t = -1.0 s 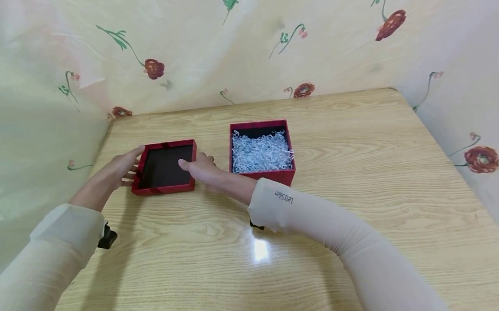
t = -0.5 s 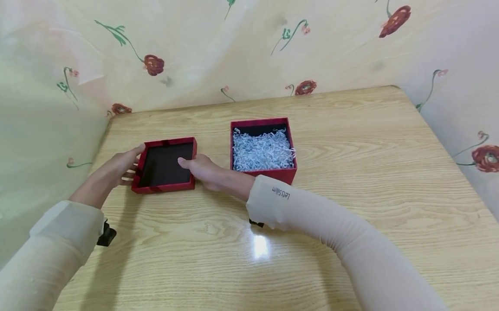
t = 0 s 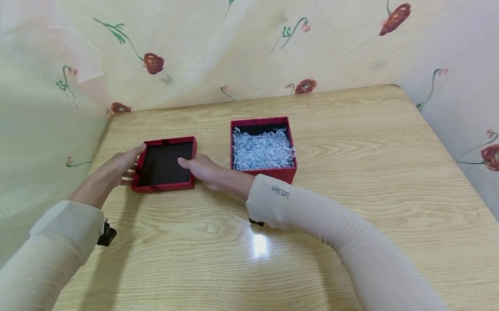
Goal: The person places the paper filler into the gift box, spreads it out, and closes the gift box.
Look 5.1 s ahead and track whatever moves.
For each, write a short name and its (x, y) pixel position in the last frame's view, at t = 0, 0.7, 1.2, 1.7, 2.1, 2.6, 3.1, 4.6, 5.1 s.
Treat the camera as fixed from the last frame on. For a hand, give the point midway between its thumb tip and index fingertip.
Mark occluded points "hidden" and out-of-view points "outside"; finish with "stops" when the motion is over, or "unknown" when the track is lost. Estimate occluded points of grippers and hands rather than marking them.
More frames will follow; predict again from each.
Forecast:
red gift box lid with ribbon bow: (165, 164) (162, 157) (159, 148) (168, 138) (182, 135) (209, 129) (242, 127) (250, 106) (251, 105)
left hand: (151, 153) (144, 146) (140, 138) (149, 130) (161, 125) (189, 122) (220, 119) (217, 100) (217, 99)
right hand: (188, 161) (185, 151) (189, 146) (203, 135) (219, 130) (250, 125) (286, 124) (304, 99) (307, 99)

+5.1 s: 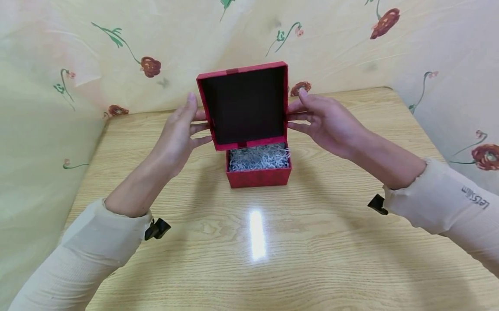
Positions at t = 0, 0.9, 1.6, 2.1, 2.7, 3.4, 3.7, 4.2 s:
red gift box lid with ribbon bow: (245, 106) (252, 106) (253, 105) (253, 108) (256, 118) (257, 121) (258, 124) (259, 132)
left hand: (211, 100) (215, 104) (211, 105) (212, 110) (220, 128) (222, 141) (225, 145) (230, 155)
right hand: (298, 100) (305, 103) (301, 101) (303, 109) (308, 122) (307, 132) (309, 135) (308, 144)

